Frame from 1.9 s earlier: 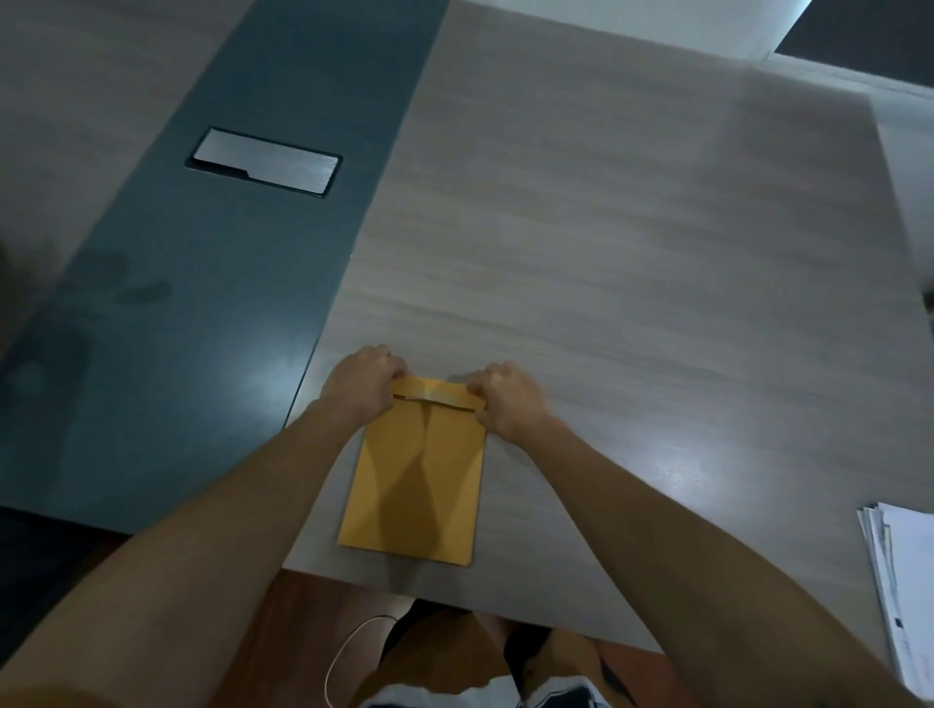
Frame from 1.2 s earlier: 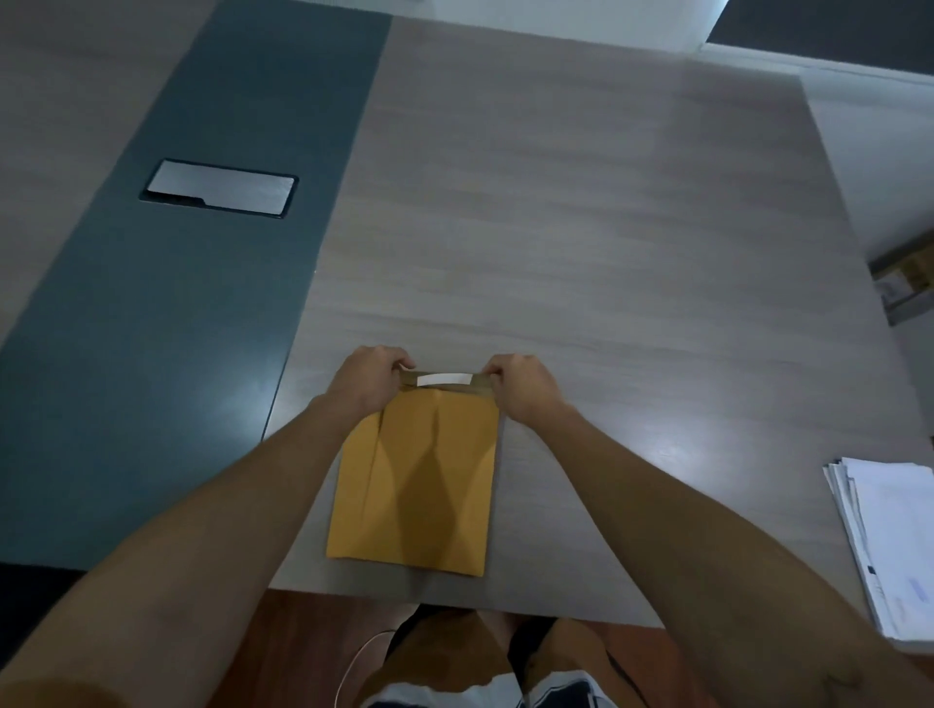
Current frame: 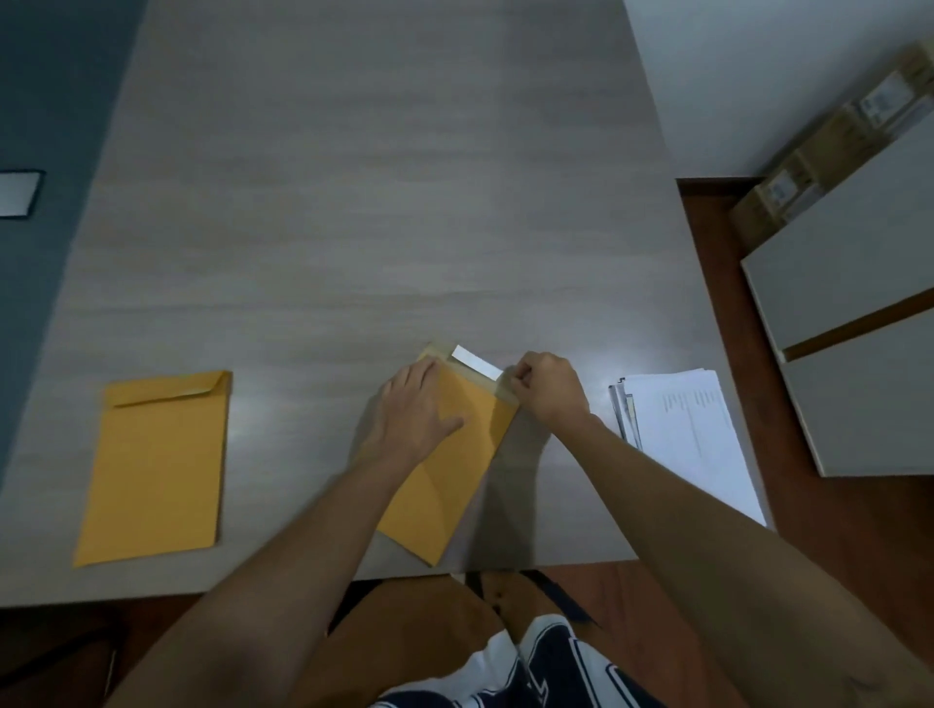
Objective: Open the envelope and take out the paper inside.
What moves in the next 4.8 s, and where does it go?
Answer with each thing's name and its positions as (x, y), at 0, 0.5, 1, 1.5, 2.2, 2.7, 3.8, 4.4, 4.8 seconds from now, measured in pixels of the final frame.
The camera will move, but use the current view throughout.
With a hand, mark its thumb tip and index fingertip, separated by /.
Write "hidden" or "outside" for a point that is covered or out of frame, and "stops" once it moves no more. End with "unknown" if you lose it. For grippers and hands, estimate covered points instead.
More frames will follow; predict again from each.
yellow envelope: (441, 453) (408, 455) (392, 450) (393, 445) (384, 437) stops
white adhesive backing strip: (476, 362) (476, 362) (466, 395) (488, 355) (526, 291) stops
bundle of stamped white papers: (690, 436) (690, 436) (690, 436) (690, 436) (690, 436) (668, 452) (673, 452) stops
left hand: (466, 413)/(435, 360) (449, 429)/(439, 359) (429, 437)/(440, 363) (429, 437)/(441, 361) (595, 429)/(578, 401) (660, 441)/(633, 422) (671, 445)/(648, 420) (677, 437)/(662, 410) (678, 424)/(666, 425)
right hand: (516, 377)/(521, 382) (492, 372)/(491, 356) (466, 378)/(464, 362) (510, 346)/(509, 345) (670, 357)/(677, 351) (699, 448)/(737, 429) stops

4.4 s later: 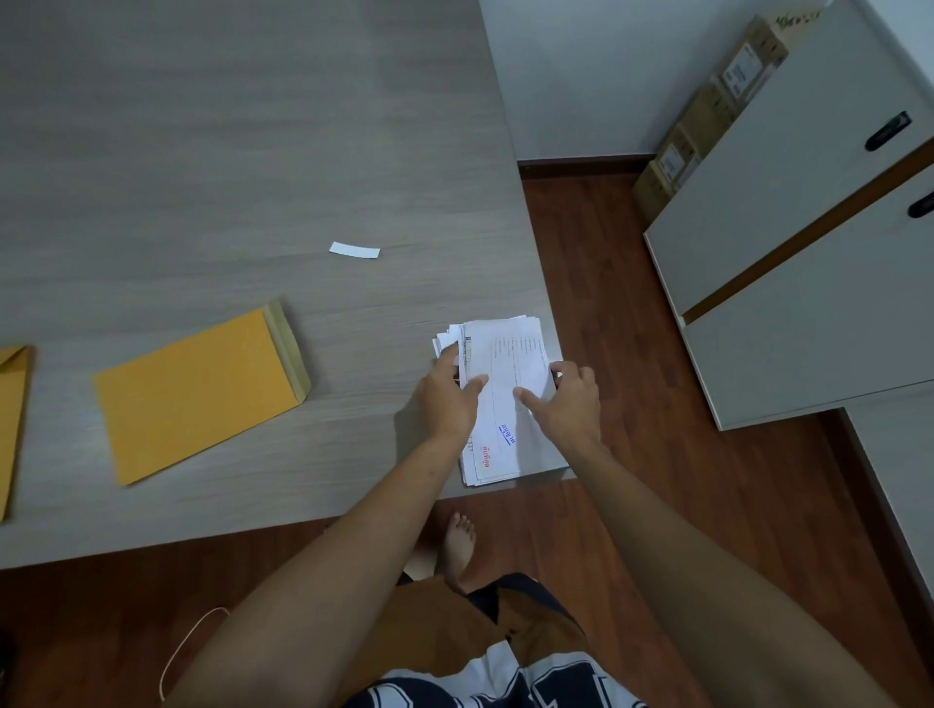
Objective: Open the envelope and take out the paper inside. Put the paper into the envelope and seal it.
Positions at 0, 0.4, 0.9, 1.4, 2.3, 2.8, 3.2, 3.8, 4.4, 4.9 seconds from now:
bundle of stamped white papers: (505, 399) (507, 399) (484, 362) (326, 312) (186, 385) (188, 381) (235, 342) (329, 308) (324, 330) (306, 337)
left hand: (481, 376)/(469, 353) (478, 364)/(471, 366) (453, 343)/(448, 333) (287, 325)/(278, 306) (157, 419)/(127, 401) (165, 406)/(150, 383) (178, 367)/(171, 342) (286, 365)/(235, 353) (274, 366)/(234, 352) (274, 399)/(219, 316)
right hand: (518, 387)/(553, 366) (519, 387)/(553, 368) (508, 356)/(545, 341) (372, 323)/(388, 318) (231, 390)/(253, 373) (210, 404)/(237, 381) (259, 360)/(284, 338) (355, 317)/(373, 300) (348, 341)/(349, 321) (312, 343)/(329, 329)

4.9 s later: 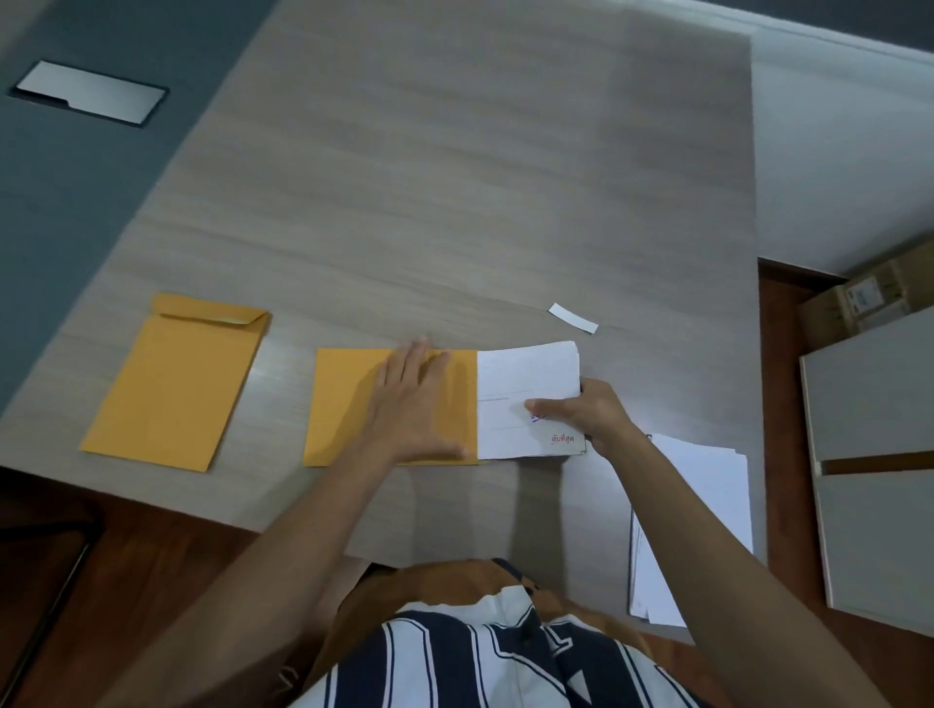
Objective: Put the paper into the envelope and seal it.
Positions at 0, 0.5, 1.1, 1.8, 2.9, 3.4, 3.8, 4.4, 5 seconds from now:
yellow envelope: (391, 407) (412, 410) (440, 418) (440, 417) (430, 439) (434, 436) (430, 434) stops
left hand: (471, 450)/(442, 347) (462, 470)/(484, 347) (489, 480)/(508, 351) (492, 452)/(480, 391) (454, 393)/(492, 359) (455, 392)/(492, 360) (489, 430)/(508, 392) (464, 387)/(479, 355) (461, 387)/(478, 353)
right hand: (526, 409)/(538, 396) (530, 404)/(530, 394) (513, 403)/(510, 414) (541, 398)/(542, 394) (491, 443)/(499, 410) (512, 469)/(515, 435) (512, 468)/(516, 435) (512, 464)/(516, 436) (495, 416)/(495, 395)

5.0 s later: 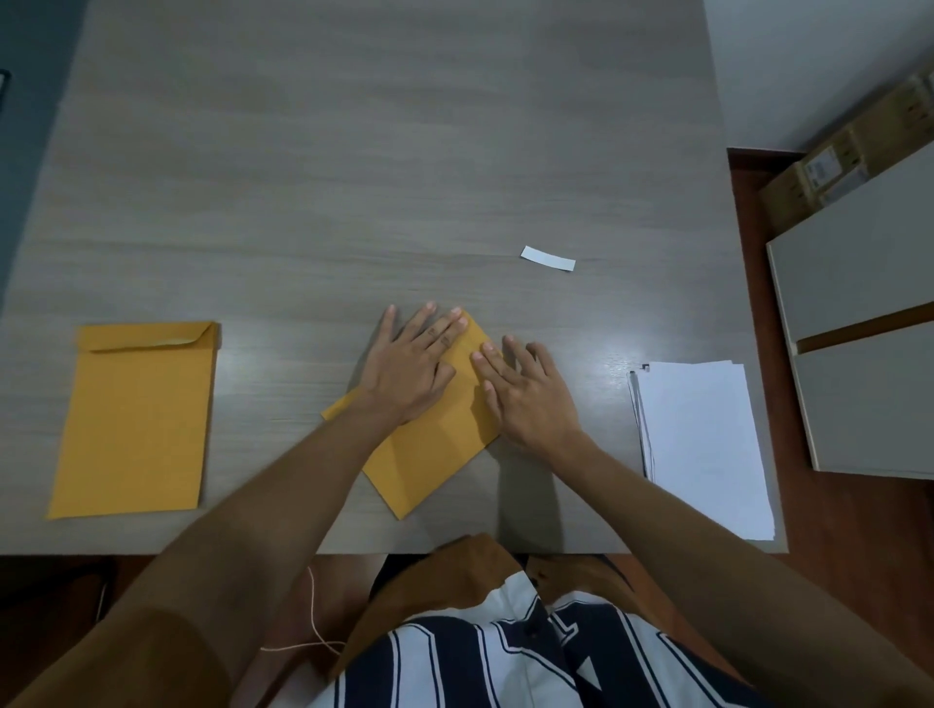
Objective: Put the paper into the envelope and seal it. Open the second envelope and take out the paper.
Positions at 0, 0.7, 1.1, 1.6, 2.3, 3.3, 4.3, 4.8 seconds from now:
yellow envelope: (422, 418) (428, 416) (426, 412) (431, 417) (479, 426) (517, 233) stops
yellow envelope: (137, 418) (137, 418) (137, 418) (137, 418) (137, 418) (137, 418) (137, 418) (165, 409)
left hand: (448, 360)/(458, 318) (465, 363)/(460, 320) (489, 394)/(499, 354) (452, 345)/(463, 307) (463, 392)/(443, 350) (514, 238)/(478, 161) (271, 366)/(211, 340) (156, 426)/(42, 434)
right hand: (489, 382)/(484, 358) (531, 419)/(524, 392) (531, 420)/(525, 393) (531, 420)/(525, 393) (532, 381)/(543, 370) (544, 202)/(560, 171) (342, 356)/(358, 335) (205, 458)/(187, 413)

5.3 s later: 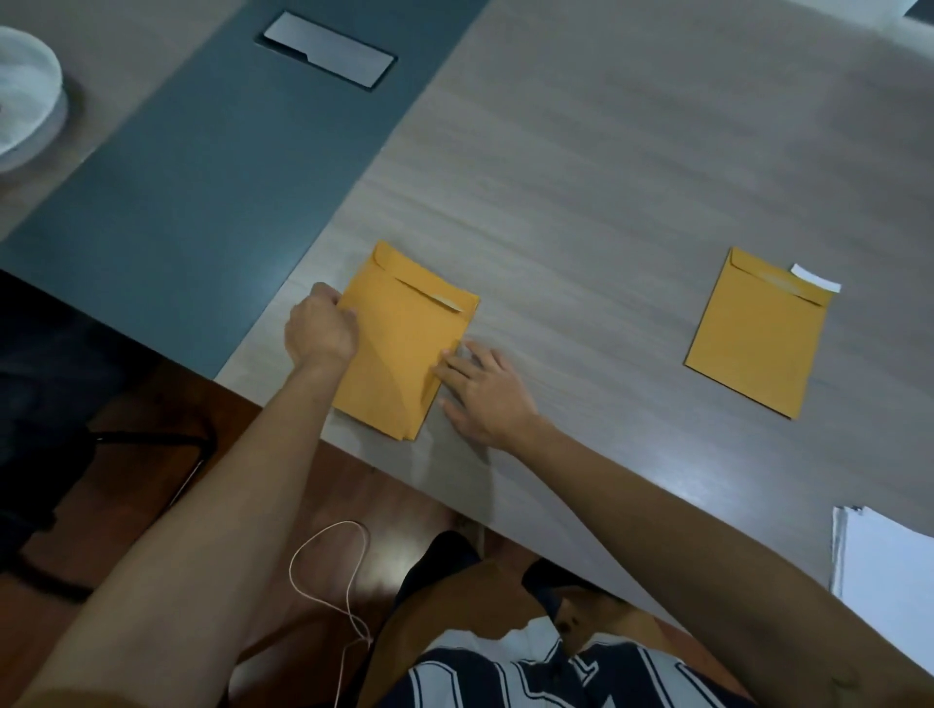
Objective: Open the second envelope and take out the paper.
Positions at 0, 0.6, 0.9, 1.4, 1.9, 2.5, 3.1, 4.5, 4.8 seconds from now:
yellow envelope: (398, 339) (550, 415) (591, 450) (604, 445) (590, 443) (587, 433) (589, 435) (561, 409) (561, 409)
white adhesive backing strip: hidden hidden hidden (701, 419) (701, 419) (704, 441) (713, 432) (847, 403) (847, 403)
bundle of plain white papers: (887, 581) (887, 581) (887, 581) (887, 581) (887, 581) (887, 581) (887, 581) (908, 623) (905, 624)
left hand: (347, 307)/(332, 298) (562, 362)/(553, 358) (609, 396)/(602, 393) (608, 401)/(606, 386) (653, 422)/(659, 379) (687, 486)/(703, 407) (689, 488)/(702, 407) (871, 586)/(844, 527) (873, 585)/(841, 542)
right hand: (442, 398)/(438, 363) (626, 428)/(652, 398) (693, 492)/(706, 458) (719, 478)/(738, 459) (723, 477)/(730, 463) (723, 450)/(733, 422) (747, 422)/(748, 424) (919, 634)/outside (920, 635)/outside

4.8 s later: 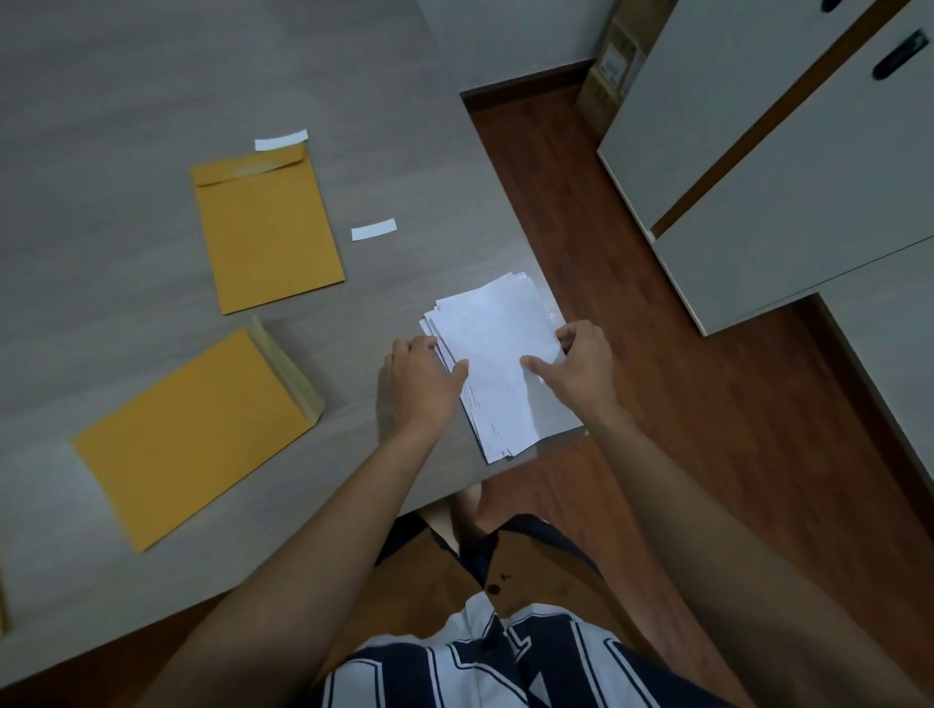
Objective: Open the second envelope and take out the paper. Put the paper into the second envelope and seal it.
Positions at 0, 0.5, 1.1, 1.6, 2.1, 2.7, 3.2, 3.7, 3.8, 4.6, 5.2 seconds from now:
bundle of plain white papers: (501, 365) (508, 364) (508, 358) (506, 343) (501, 334) (420, 306) (293, 307) (183, 403) (172, 415) (176, 418) (175, 433)
left hand: (464, 360)/(435, 344) (474, 351)/(460, 346) (477, 331)/(469, 321) (478, 339)/(473, 320) (481, 316)/(478, 315) (408, 307)/(398, 300) (252, 320)/(245, 312) (102, 435)/(97, 410) (94, 444)/(94, 419) (66, 441)/(105, 427) (77, 465)/(97, 448)
right hand: (522, 359)/(558, 338) (522, 358)/(560, 338) (525, 352)/(562, 335) (529, 336)/(550, 315) (530, 338)/(541, 325) (484, 328)/(493, 322) (346, 333)/(353, 306) (228, 380)/(233, 356) (211, 384)/(225, 363) (222, 366)/(247, 350) (241, 365)/(247, 361)

